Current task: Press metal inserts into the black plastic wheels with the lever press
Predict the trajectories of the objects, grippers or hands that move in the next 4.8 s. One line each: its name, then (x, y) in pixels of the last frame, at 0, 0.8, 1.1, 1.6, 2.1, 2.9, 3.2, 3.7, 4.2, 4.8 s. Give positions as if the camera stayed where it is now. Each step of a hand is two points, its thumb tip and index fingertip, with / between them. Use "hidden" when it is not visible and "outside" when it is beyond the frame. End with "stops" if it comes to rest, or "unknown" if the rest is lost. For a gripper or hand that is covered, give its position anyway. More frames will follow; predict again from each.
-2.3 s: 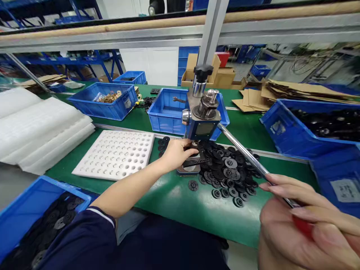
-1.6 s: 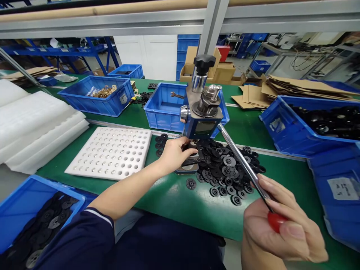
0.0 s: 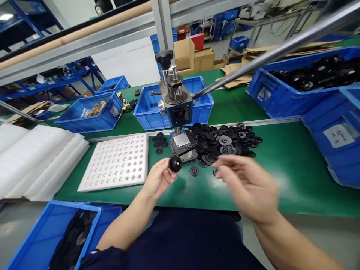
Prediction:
black wheel assembly with metal insert: (175, 164) (182, 179) (165, 164) (143, 111) (161, 107) (161, 107) hidden hidden hidden hidden
cylindrical metal insert: hidden hidden hidden hidden hidden (126, 157) (175, 170) (186, 179) (182, 181) (180, 181)
black plastic wheel: (194, 171) (194, 171) (194, 171) (194, 171) (192, 173) (196, 176) (197, 174) (190, 174) (188, 175) (186, 177)
left hand: (170, 158)/(173, 163) (178, 174)/(180, 176) (165, 163)/(162, 162) (145, 113)/(142, 113) (126, 162)/(125, 160) (121, 156)/(121, 157) (179, 171)/(174, 169) (189, 182)/(190, 177) (187, 181)/(187, 178) (185, 180)/(186, 178)
right hand: (217, 170)/(214, 158) (194, 178)/(191, 182) (200, 178)/(196, 180) (200, 179)/(198, 180) (193, 184)/(189, 175) (193, 177)/(196, 175) (196, 174)/(195, 171) (196, 179)/(188, 170) (188, 192)/(187, 171) (194, 189)/(193, 169)

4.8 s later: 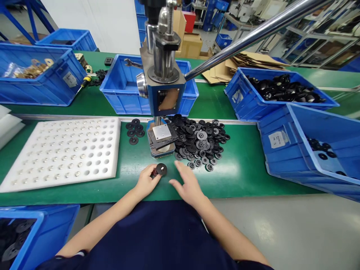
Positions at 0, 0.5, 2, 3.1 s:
small black plastic wheel: (191, 165) (175, 172) (161, 175) (159, 174)
right hand: (169, 181)/(170, 162) (175, 175)/(176, 167) (159, 179)/(158, 169) (157, 178)/(156, 169)

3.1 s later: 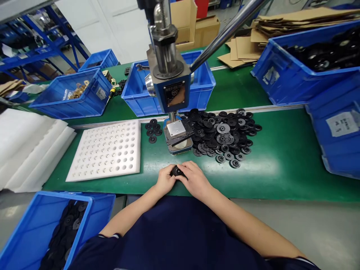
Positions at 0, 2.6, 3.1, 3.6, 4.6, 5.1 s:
steel press lever with red knob: (225, 36) hidden hidden hidden (213, 120) (233, 78)
cylindrical metal insert: (172, 173) hidden hidden (171, 122) (166, 122) (153, 142)
black plastic wheel: (175, 171) (177, 123) (176, 123) (170, 126) (165, 126) (158, 142)
left hand: (177, 174)/(178, 172) (180, 124)/(179, 122) (182, 124)/(177, 123) (180, 124)/(174, 122) (180, 122)/(172, 122) (164, 139)/(161, 137)

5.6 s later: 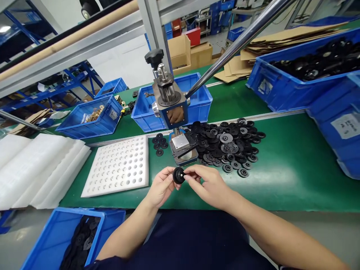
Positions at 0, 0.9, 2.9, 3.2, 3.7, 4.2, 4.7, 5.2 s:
cylindrical metal insert: (179, 175) hidden (156, 104) stops
black plastic wheel: (178, 175) hidden (156, 104) stops
small black plastic wheel: (179, 175) hidden (156, 104) stops
cylindrical metal insert: hidden hidden hidden hidden (162, 166) (195, 181) (191, 180) (185, 180)
black plastic wheel: hidden hidden hidden (241, 154) (226, 165) (199, 179) (195, 176) (191, 178)
right hand: (187, 176)/(184, 176) (208, 177)/(204, 178) (225, 150)/(233, 142) (229, 152)/(236, 152) (228, 164)/(230, 159) (203, 180)/(198, 174) (197, 190)/(192, 175) (222, 179)/(222, 170)

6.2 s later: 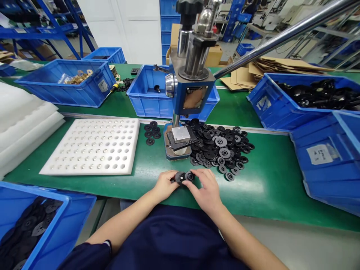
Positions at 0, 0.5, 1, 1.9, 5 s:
cylindrical metal insert: (173, 179) (173, 180) (173, 180) (169, 162) (182, 123)
black plastic wheel: (180, 177) (178, 179) (178, 179) (171, 162) (182, 126)
small black plastic wheel: (190, 176) (181, 179) (181, 179) (175, 160) hidden
left hand: (183, 180)/(183, 178) (182, 182)/(183, 177) (178, 181)/(183, 177) (170, 172)/(165, 163) (189, 128)/(183, 125)
right hand: (186, 179)/(190, 171) (179, 184)/(182, 174) (178, 183)/(180, 174) (202, 173)/(197, 169) unknown

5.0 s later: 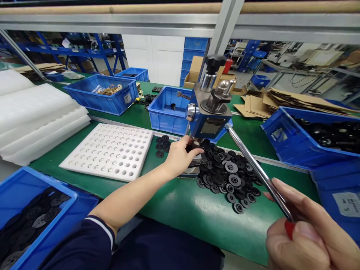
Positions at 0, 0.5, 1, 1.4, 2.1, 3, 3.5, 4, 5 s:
steel press lever with red knob: hidden (246, 173) (246, 165) (242, 161) (245, 75) stops
cylindrical metal insert: (195, 143) (194, 143) hidden hidden (170, 169) (183, 200) (167, 181) (161, 105) hidden
black plastic wheel: (195, 146) (193, 146) (194, 145) (194, 143) (169, 168) (187, 202) (171, 183) (163, 104) hidden
small black plastic wheel: hidden hidden hidden hidden (170, 168) (189, 202) (172, 184) (165, 103) hidden
left hand: (201, 148)/(195, 144) (201, 149)/(195, 145) (206, 150)/(193, 147) (204, 148)/(196, 145) (165, 165)/(167, 168) (184, 196)/(182, 199) (167, 177)/(166, 179) (160, 108)/(156, 103) unknown

